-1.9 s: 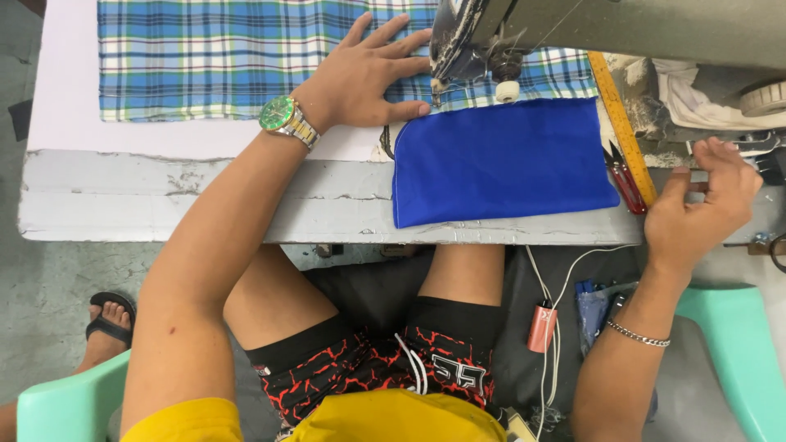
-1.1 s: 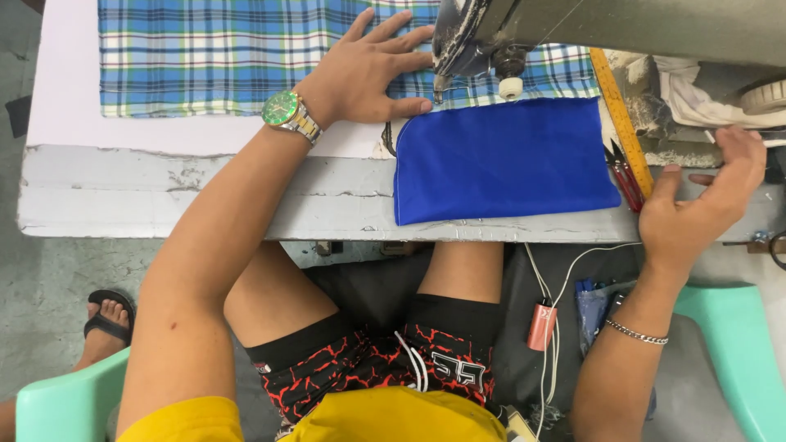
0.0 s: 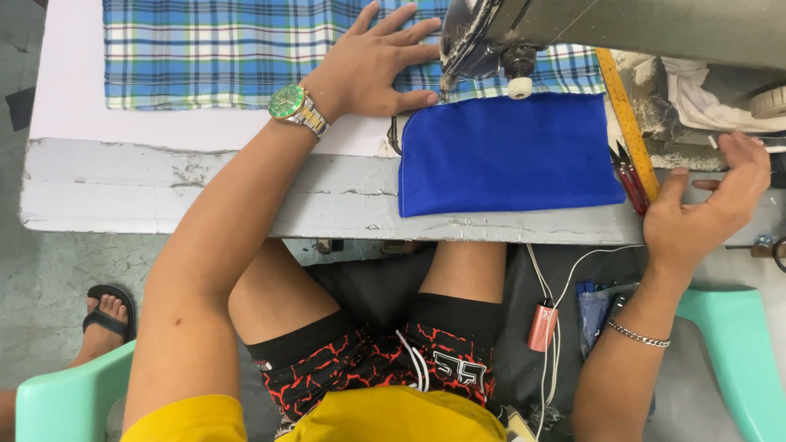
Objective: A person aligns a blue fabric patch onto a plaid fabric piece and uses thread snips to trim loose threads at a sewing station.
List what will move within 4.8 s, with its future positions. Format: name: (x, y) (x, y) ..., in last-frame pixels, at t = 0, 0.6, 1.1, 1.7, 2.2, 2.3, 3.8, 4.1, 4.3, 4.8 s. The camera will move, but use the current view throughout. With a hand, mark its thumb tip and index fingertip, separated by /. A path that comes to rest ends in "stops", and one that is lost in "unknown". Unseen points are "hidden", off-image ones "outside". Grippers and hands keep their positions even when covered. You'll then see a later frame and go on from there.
blue plaid fabric with attached blue pocket patch: (317, 50) (317, 50) (317, 50) (317, 50) (317, 50) (317, 50) (317, 50) (317, 50) (321, 28) (280, 30)
left hand: (436, 101)/(443, 53) (437, 97)/(440, 52) (438, 106)/(447, 52) (437, 111)/(441, 64) (438, 107)/(441, 57) (436, 106)/(442, 55) (430, 84)/(442, 41) (430, 84)/(444, 40) (429, 81)/(443, 38) (378, 51)/(395, 16)
right hand: (683, 170)/(722, 137) (687, 170)/(703, 148) (688, 172)/(702, 148) (690, 171)/(722, 135) (680, 171)/(738, 129) (679, 172)/(737, 129) unknown

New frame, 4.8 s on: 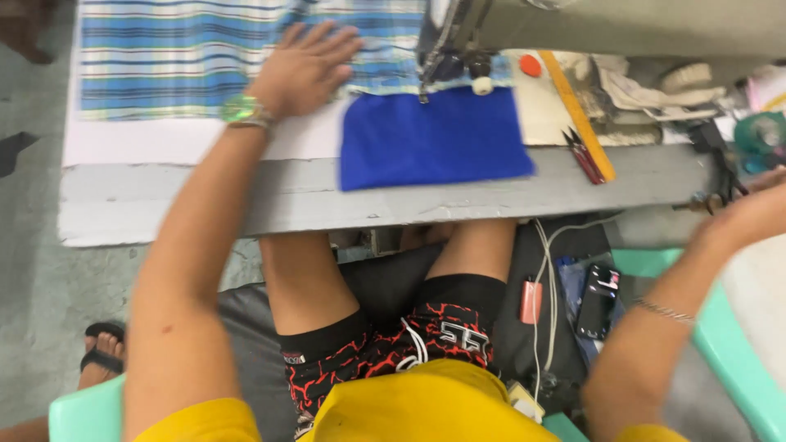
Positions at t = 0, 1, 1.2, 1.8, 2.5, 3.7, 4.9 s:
blue plaid fabric with attached blue pocket patch: (264, 55) (259, 104) (252, 97) (262, 92) (250, 86) (253, 99) (253, 93)
red-handled thread snips: (585, 158) (585, 158) (585, 158) (581, 146) (437, 156) (287, 129) (276, 117)
left hand: (350, 66)/(361, 36) (226, 168)/(244, 121) (248, 153)/(263, 127) (268, 132)/(270, 130) (253, 114)/(252, 128) (251, 105)/(253, 102) (248, 98)/(244, 114)
right hand: outside/(757, 201) (705, 195)/(685, 169) (686, 210)/(674, 204) (557, 168)/(572, 151) (432, 160)/(428, 163) (273, 136)/(306, 153) (267, 124)/(298, 144)

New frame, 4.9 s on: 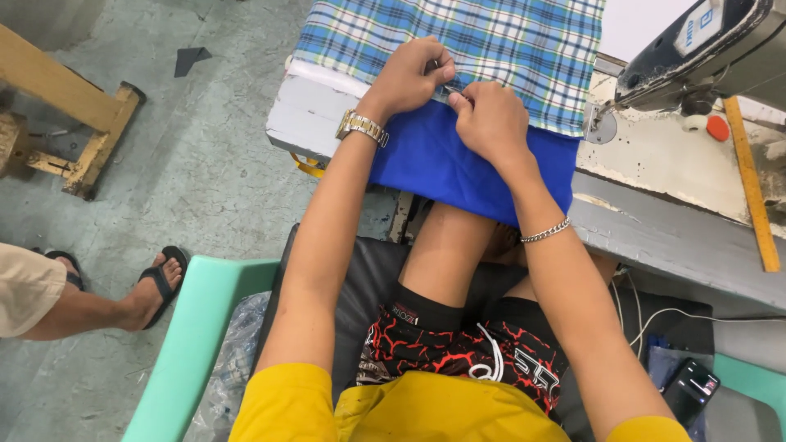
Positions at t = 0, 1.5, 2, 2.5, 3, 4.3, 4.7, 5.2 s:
blue plaid fabric with attached blue pocket patch: (469, 64) (429, 41) (442, 46) (450, 37) (454, 24) (459, 27) stops
red-handled thread snips: (459, 95) (480, 28) (490, 62) (472, 69) (464, 76) (470, 71) stops
left hand: (451, 69)/(442, 81) (421, 23)/(424, 27) (421, 21)/(424, 32) (419, 24)/(425, 31) (414, 16)/(422, 22) (414, 13)/(429, 16) (415, 14)/(429, 19) (417, 18)/(429, 33)
right hand: (454, 96)/(473, 122) (462, 11)/(470, 18) (467, 71)/(479, 71) (457, 71)/(468, 77) (454, 81)/(470, 89) (469, 80)/(489, 88) (470, 76)/(488, 82) (463, 75)/(483, 84)

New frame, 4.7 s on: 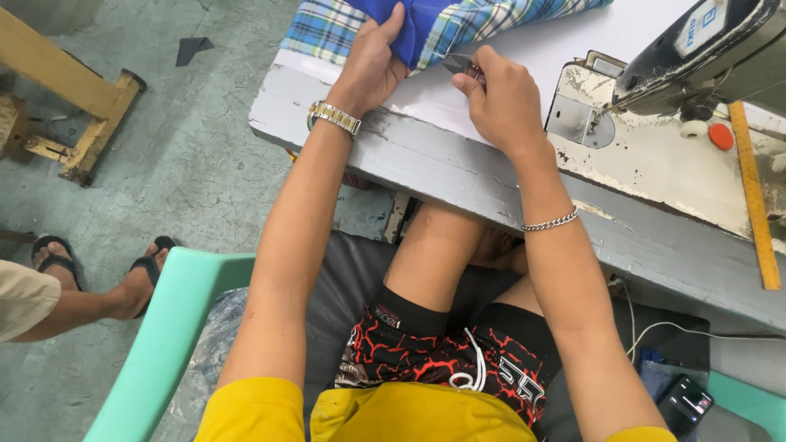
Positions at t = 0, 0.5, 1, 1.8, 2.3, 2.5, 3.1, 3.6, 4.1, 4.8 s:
blue plaid fabric with attached blue pocket patch: (445, 22) (445, 26) (464, 25) (459, 31) (457, 37) (457, 37) (457, 38) (457, 36) (428, 28) (434, 29)
red-handled thread snips: (468, 69) (465, 69) (478, 88) (472, 81) (465, 82) (464, 80) (465, 82) (472, 75) (467, 83) (476, 73)
left hand: (402, 6)/(417, 12) (405, 10)/(417, 26) (426, 27)/(438, 39) (426, 24)/(434, 40) (423, 25)/(429, 45) (422, 25)/(428, 42) (422, 25)/(422, 46) (421, 21)/(430, 37) (401, 7)/(409, 17) (402, 4)/(413, 8)
right hand: (459, 73)/(477, 81) (452, 72)/(472, 82) (459, 98)/(484, 103) (453, 80)/(473, 89) (455, 80)/(474, 94) (454, 79)/(475, 95) (451, 79)/(471, 96) (461, 71)/(478, 91) (452, 80)/(464, 100) (456, 69)/(469, 87)

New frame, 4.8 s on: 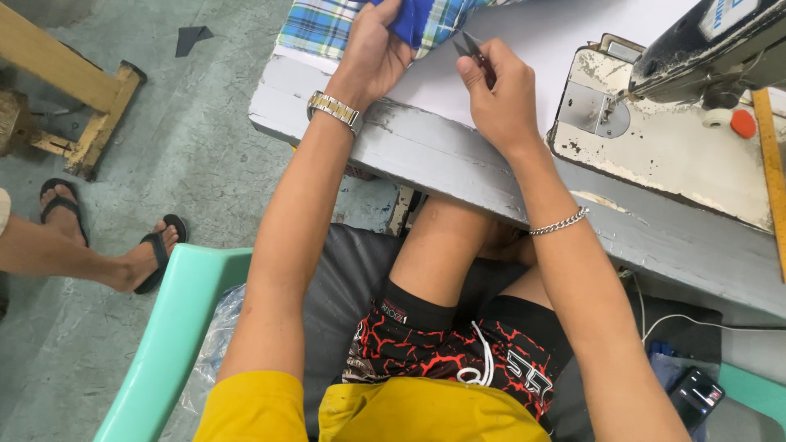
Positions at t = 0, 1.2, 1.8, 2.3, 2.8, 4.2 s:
blue plaid fabric with attached blue pocket patch: (436, 15) (450, 11) outside (436, 112) (432, 143) (440, 177)
red-handled thread snips: (480, 61) (472, 51) (502, 62) (584, 218) (609, 294) (600, 313)
left hand: outside outside outside (430, 283)/(445, 257) (409, 311)/(425, 267) (347, 262)/(345, 253)
right hand: (460, 58)/(473, 76) (457, 47)/(474, 71) (477, 60)/(487, 67) (553, 205)/(540, 207) (577, 280)/(572, 274) (560, 293)/(577, 330)

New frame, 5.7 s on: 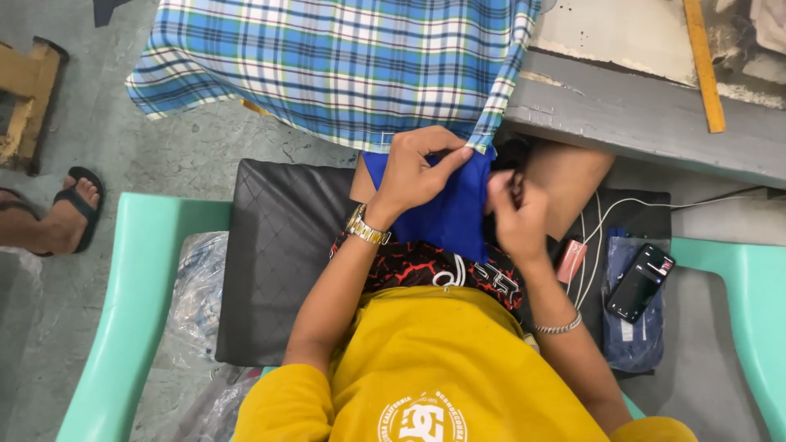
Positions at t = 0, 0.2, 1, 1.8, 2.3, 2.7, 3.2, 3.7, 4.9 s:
blue plaid fabric with attached blue pocket patch: (362, 68) (358, 71) (328, 89) (329, 103) (332, 106) (328, 100) (341, 91) (375, 110) (358, 103)
red-handled thread snips: (517, 189) (531, 156) (417, 225) (420, 208) (424, 201) (473, 176) hidden hidden hidden
left hand: (469, 149)/(471, 151) (466, 168)/(467, 171) (409, 204)/(397, 203) (396, 188)/(388, 200) (389, 190)/(390, 196) (384, 178)/(386, 183) (409, 196)/(410, 200) (476, 234)/(469, 235) (255, 209)/(240, 194)
right hand: (492, 178)/(485, 191) (507, 146)/(491, 154) (384, 222)/(394, 239) (391, 208)/(393, 216) (390, 199)/(401, 215) (444, 169)/(439, 185) (436, 139)/(421, 141) (417, 140)/(402, 143) (411, 168)/(401, 171)

